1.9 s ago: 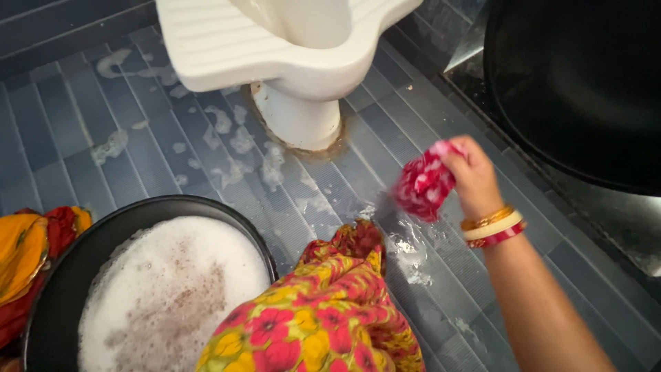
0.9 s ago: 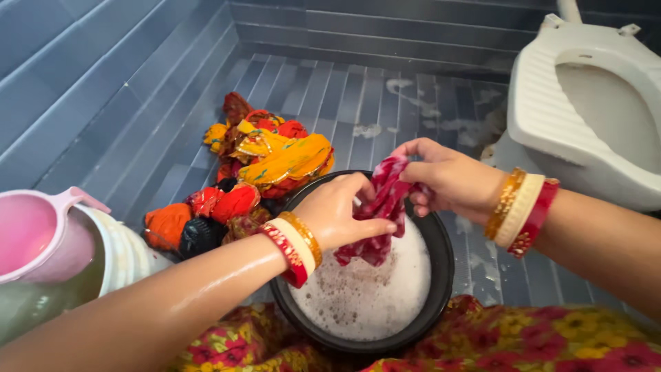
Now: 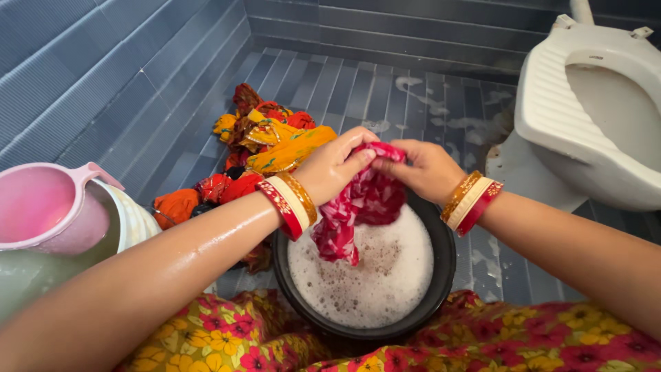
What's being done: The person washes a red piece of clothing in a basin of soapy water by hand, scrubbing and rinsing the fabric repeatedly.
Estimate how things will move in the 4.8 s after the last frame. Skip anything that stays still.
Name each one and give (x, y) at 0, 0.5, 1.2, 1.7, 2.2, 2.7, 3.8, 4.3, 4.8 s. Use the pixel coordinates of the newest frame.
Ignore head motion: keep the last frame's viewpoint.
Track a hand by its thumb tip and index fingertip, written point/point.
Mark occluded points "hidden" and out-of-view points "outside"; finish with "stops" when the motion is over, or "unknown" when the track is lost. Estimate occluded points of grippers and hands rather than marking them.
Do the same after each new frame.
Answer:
red and white floral garment: (359, 202) (393, 189) (397, 191) (397, 185) (407, 169) (377, 152) (348, 242) (357, 232) (391, 179)
left hand: (373, 154)/(377, 151) (336, 151)/(343, 143) (319, 113)/(322, 107) (321, 104)/(315, 101) (310, 141)/(331, 122) (319, 99)/(313, 26) (341, 265)/(339, 255) (340, 194)/(333, 182) (406, 138)/(391, 104)
right hand: (378, 173)/(370, 158) (431, 124)/(419, 121) (461, 161)/(458, 150) (482, 136)/(475, 140) (524, 107)/(510, 105) (472, 151)/(466, 131) (348, 265)/(362, 244) (385, 222)/(375, 192) (414, 123)/(419, 77)

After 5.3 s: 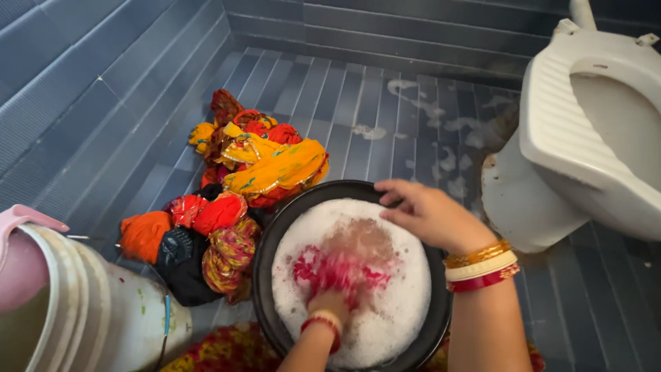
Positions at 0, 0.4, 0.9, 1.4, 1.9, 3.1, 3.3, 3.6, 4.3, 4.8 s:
red and white floral garment: (338, 272) (360, 260) (334, 259) (338, 248) (338, 263) (337, 253) (358, 263) (344, 277) (330, 228) (353, 255)
left hand: (358, 298)/(350, 295) (366, 219)/(364, 219) (309, 207)/(321, 214) (324, 217)/(342, 220) (324, 275)/(319, 265) (322, 212)/(333, 224) (346, 251)/(335, 249) (336, 268)/(326, 263) (330, 214)/(334, 222) (360, 212)/(369, 234)
right hand: (386, 215)/(379, 189) (355, 281)/(343, 265) (311, 246)/(310, 230) (309, 237)/(318, 232) (348, 261)/(341, 237) (339, 231)/(348, 224) (377, 243)/(384, 227) (348, 260)/(339, 244) (333, 232)/(334, 222) (373, 226)/(371, 236)

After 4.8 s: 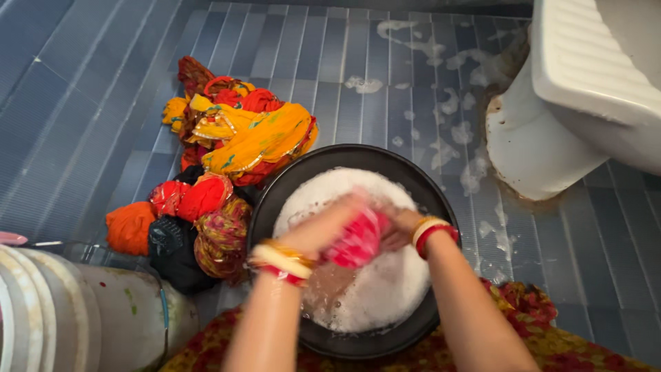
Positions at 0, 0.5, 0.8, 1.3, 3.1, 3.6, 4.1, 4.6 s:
red and white floral garment: (356, 238) (353, 252) (356, 244) (351, 249) (339, 209) (332, 201) (329, 204) (325, 214)
left hand: (357, 196)/(371, 218) (304, 214)/(308, 215) (322, 222)/(318, 222) (318, 209)/(323, 204) (316, 197)/(322, 200) (333, 226)/(336, 227) (335, 216)/(347, 217) (331, 228)/(330, 233)
right hand: (376, 201)/(375, 210) (375, 216)/(373, 216) (378, 215)/(373, 219) (301, 244)/(302, 243) (360, 178)/(361, 172) (327, 236)/(333, 228) (338, 222)/(339, 232) (368, 240)/(368, 236)

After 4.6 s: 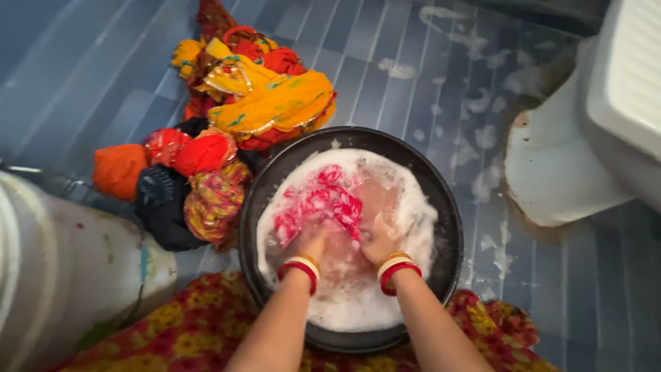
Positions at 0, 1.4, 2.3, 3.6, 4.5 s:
red and white floral garment: (322, 207) (307, 221) (339, 249) (337, 250) (332, 203)
left hand: (328, 224)/(325, 227) (304, 210)/(316, 205) (347, 260)/(337, 263) (314, 230)/(312, 220) (287, 154)/(291, 171)
right hand: (363, 242)/(363, 238) (300, 255)/(305, 246) (383, 217)/(396, 209) (366, 212)/(376, 203) (366, 170)/(368, 173)

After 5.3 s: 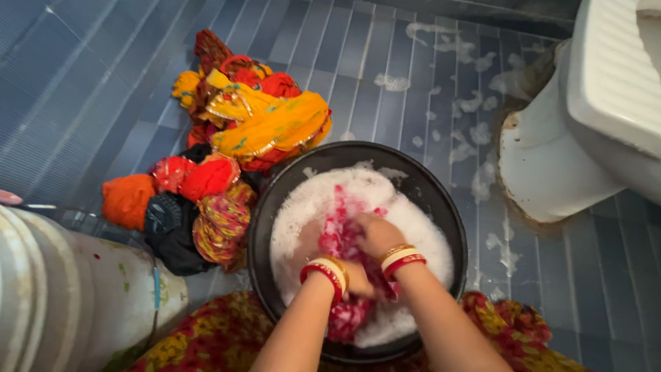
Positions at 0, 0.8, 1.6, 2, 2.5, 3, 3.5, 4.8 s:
red and white floral garment: (348, 258) (352, 279) (352, 244) (381, 196) (336, 220) (350, 188) (357, 200) (419, 175)
left hand: (374, 290)/(361, 290) (323, 240)/(313, 236) (358, 191)/(351, 178) (330, 188)/(322, 170) (258, 157)/(262, 149) (256, 155)/(265, 140) (351, 150)/(334, 137) (385, 172)/(379, 174)
right hand: (363, 245)/(362, 239) (391, 233)/(396, 229) (354, 215)/(345, 198) (471, 151)/(451, 125) (409, 246)/(395, 230) (441, 158)/(444, 133) (351, 193)/(349, 166) (481, 117)/(480, 121)

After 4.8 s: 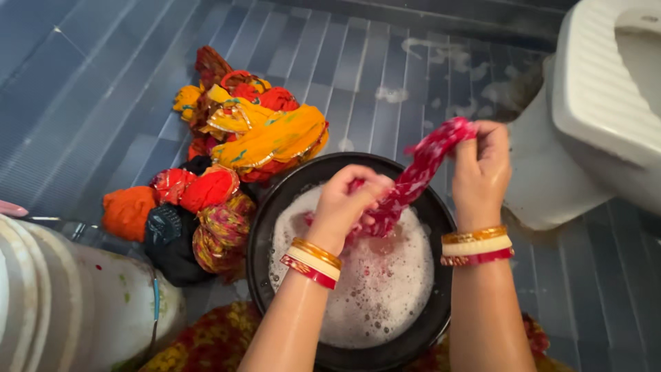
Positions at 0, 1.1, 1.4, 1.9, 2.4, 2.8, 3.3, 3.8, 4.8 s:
red and white floral garment: (408, 184) (313, 180) (319, 178) (338, 185) (311, 179) (340, 198) (398, 211) (243, 175) (387, 210)
left hand: (375, 182)/(371, 184) (262, 154)/(299, 136) (278, 143)/(298, 122) (204, 141)/(195, 109) (224, 144)/(204, 89) (240, 177)/(233, 152) (406, 200)/(376, 165) (166, 71)/(208, 94) (374, 178)/(361, 183)
right hand: (462, 130)/(462, 133) (362, 209)/(364, 225) (355, 196)/(346, 211) (494, 146)/(485, 157) (450, 162)/(445, 171) (471, 166)/(468, 160) (399, 160)/(405, 147) (414, 199)/(395, 201) (453, 145)/(439, 146)

